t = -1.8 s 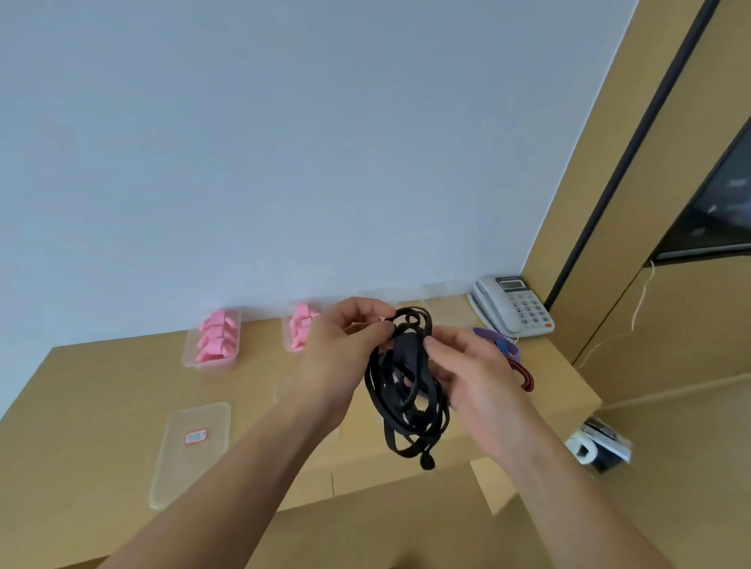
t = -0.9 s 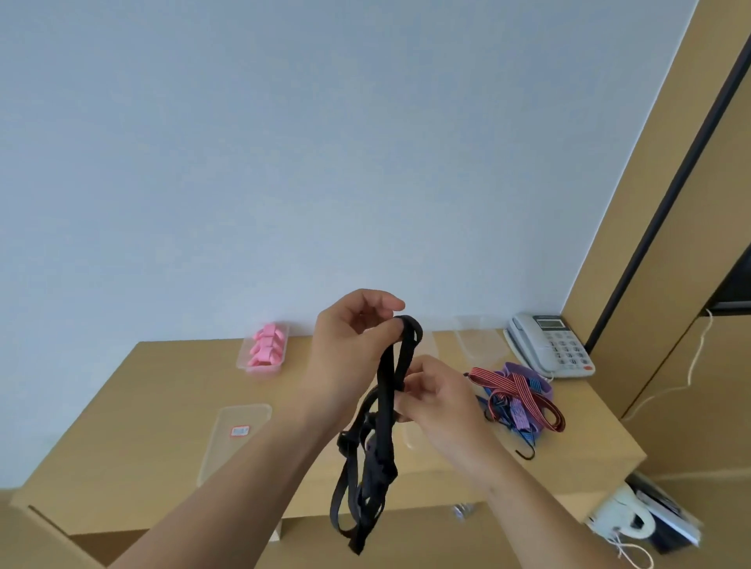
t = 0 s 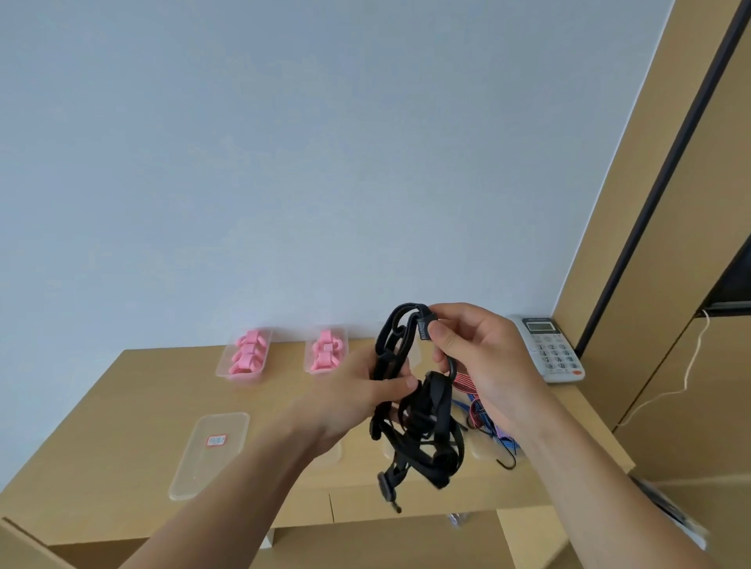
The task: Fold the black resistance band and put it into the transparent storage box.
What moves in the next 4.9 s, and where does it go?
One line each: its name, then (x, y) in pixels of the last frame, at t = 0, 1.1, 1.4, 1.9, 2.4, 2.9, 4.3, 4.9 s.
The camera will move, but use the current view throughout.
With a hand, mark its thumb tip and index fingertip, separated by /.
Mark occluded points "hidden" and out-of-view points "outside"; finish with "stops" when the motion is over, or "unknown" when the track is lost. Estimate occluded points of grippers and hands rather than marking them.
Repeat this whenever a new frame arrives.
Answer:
black elastic strap with hooks: (419, 405) (379, 410) (373, 418) (386, 411) (387, 441) (391, 444) (400, 421) (406, 419)
left hand: (418, 384)/(404, 381) (385, 329)/(394, 323) (385, 334)/(401, 334) (402, 334)/(417, 373) (425, 379)/(429, 395) (422, 377)/(428, 396) (413, 372)/(427, 389) (408, 342)/(432, 366)
right hand: (429, 329)/(423, 313) (439, 319)/(414, 310) (425, 317)/(413, 302) (407, 334)/(410, 318) (459, 323)/(455, 301) (446, 343)/(430, 329) (431, 343)/(433, 331) (433, 367)/(420, 342)

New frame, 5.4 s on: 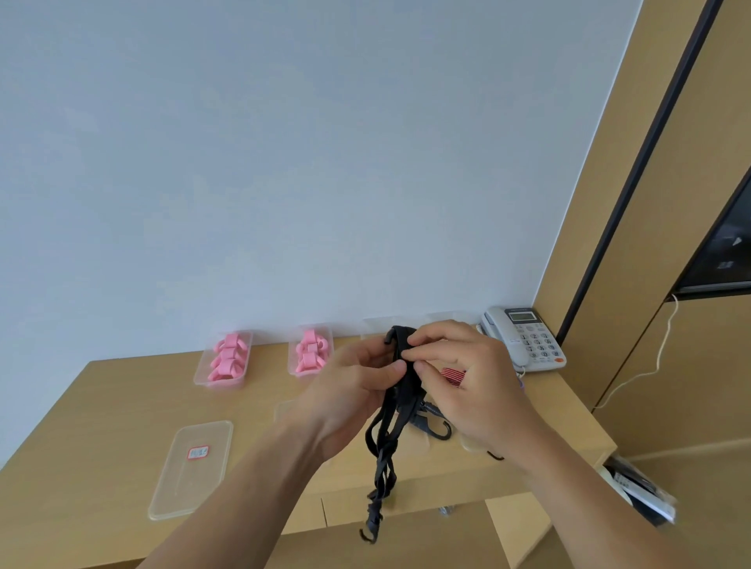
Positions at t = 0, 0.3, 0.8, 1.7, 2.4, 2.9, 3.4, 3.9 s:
black elastic strap with hooks: (397, 405) (398, 412) (395, 404) (409, 406) (396, 411) (405, 410) (423, 414) (404, 404)
left hand: (405, 369)/(423, 351) (403, 364)/(425, 344) (401, 338)/(424, 346) (407, 367)/(432, 396) (405, 373)/(412, 378) (423, 382)/(419, 404) (406, 344)/(427, 367) (399, 341)/(416, 349)
right hand: (419, 357)/(404, 354) (404, 349)/(414, 333) (417, 337)/(412, 327) (440, 333)/(446, 307) (442, 335)/(445, 308) (450, 331)/(456, 307) (432, 363)/(432, 341) (407, 384)/(400, 364)

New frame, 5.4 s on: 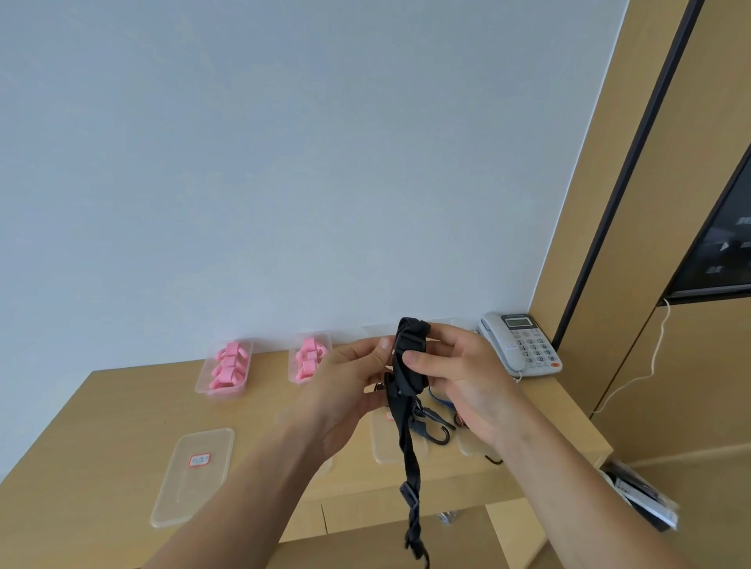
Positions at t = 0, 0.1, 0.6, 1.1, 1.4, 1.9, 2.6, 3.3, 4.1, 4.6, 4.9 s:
black elastic strap with hooks: (405, 387) (405, 380) (415, 374) (408, 376) (402, 387) (405, 382) (414, 383) (423, 369) (405, 398) (385, 386) (372, 378)
left hand: (389, 342)/(416, 350) (389, 342)/(414, 354) (411, 366)/(431, 384) (399, 361)/(420, 373) (392, 337)/(422, 358) (402, 362)/(420, 360) (413, 370)/(406, 350) (412, 381)/(425, 408) (403, 347)/(439, 361) (404, 361)/(416, 359) (381, 352)/(381, 344)
right hand: (406, 357)/(401, 333) (411, 348)/(406, 329) (432, 329)/(440, 300) (417, 346)/(432, 309) (422, 365)/(412, 335) (416, 351)/(418, 328) (419, 353)/(417, 343) (435, 343)/(435, 318) (433, 399)/(396, 366) (392, 398)/(388, 363) (362, 450)/(387, 376)

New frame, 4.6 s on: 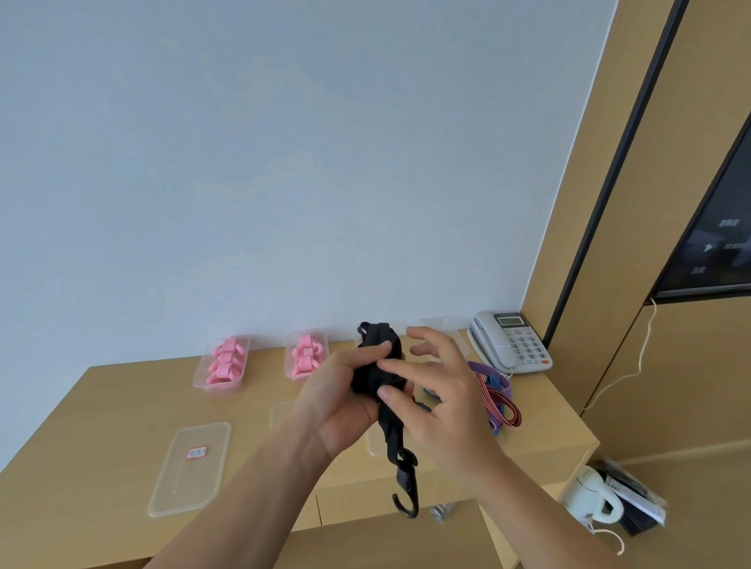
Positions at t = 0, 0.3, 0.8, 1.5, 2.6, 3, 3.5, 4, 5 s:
black elastic strap with hooks: (378, 373) (365, 367) (378, 370) (390, 409) (365, 400) (340, 382) (301, 356) (322, 346) (361, 349)
left hand: (396, 349)/(408, 348) (374, 342)/(375, 335) (387, 383)/(387, 344) (397, 421)/(407, 371) (376, 390)/(386, 394) (350, 367)/(360, 367) (301, 349)/(310, 344) (327, 336)/(337, 340) (361, 363)/(362, 360)
right hand: (384, 384)/(381, 351) (355, 434)/(380, 365) (407, 402)/(402, 392) (399, 461)/(403, 435) (396, 350)/(390, 365) (376, 346)/(357, 344) (319, 351)/(314, 349) (322, 333)/(321, 343) (372, 357)/(374, 331)

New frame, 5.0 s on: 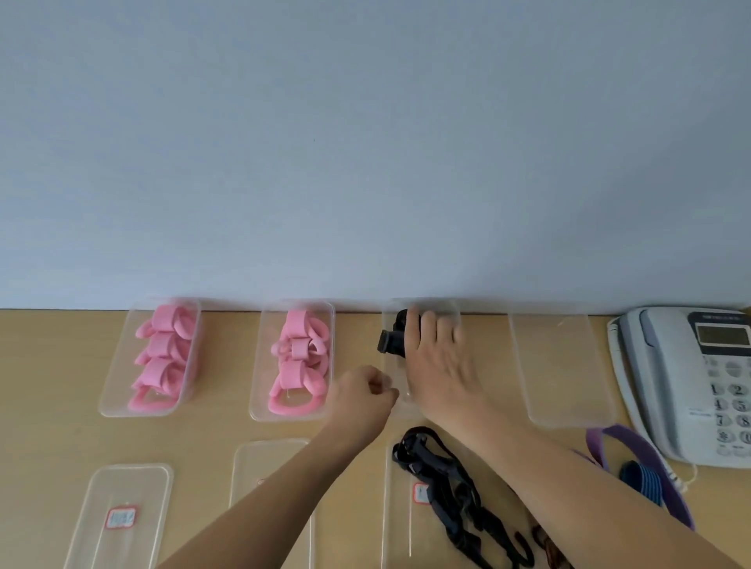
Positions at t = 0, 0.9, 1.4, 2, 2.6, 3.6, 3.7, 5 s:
black elastic strap with hooks: (397, 337) (403, 335) (428, 343) (428, 343) (428, 343) (428, 343) (428, 343) hidden
black elastic strap with hooks: (455, 495) (455, 495) (455, 495) (429, 457) outside outside outside hidden
left hand: (391, 393)/(393, 392) (393, 390)/(392, 390) (397, 384)/(388, 372) (373, 442)/(371, 411) outside unknown
right hand: (413, 368)/(425, 313) (396, 348)/(418, 307) (432, 354)/(447, 331) (415, 482)/(450, 447) outside unknown

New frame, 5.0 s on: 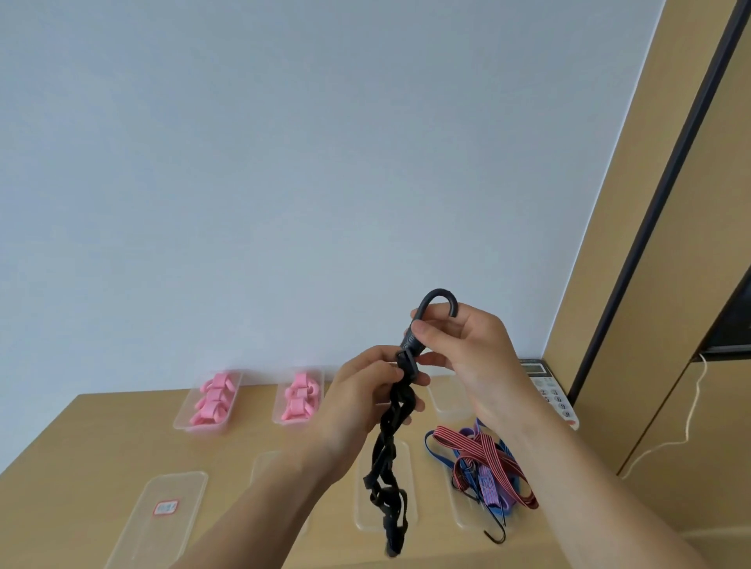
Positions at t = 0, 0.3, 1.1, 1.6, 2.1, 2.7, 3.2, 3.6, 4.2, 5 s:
black elastic strap with hooks: (395, 417) (391, 417) (382, 427) (400, 390) (398, 403) (395, 402) (396, 393) (400, 382) (393, 373) (360, 371)
left hand: (400, 373)/(418, 366) (407, 361)/(412, 371) (393, 364)/(414, 370) (409, 378)/(423, 358) (409, 390)/(420, 352) (401, 358)/(421, 386) (393, 354)/(408, 380) (383, 338)/(410, 353) (390, 352)/(407, 359) (359, 350)/(336, 313)
right hand: (416, 328)/(411, 320) (413, 329)/(410, 319) (418, 348)/(393, 333) (426, 361)/(402, 357) (398, 355)/(395, 346) (424, 331)/(417, 334) (417, 338)/(418, 316) (405, 368)/(404, 343) (394, 388)/(405, 351) (395, 407)/(386, 380)

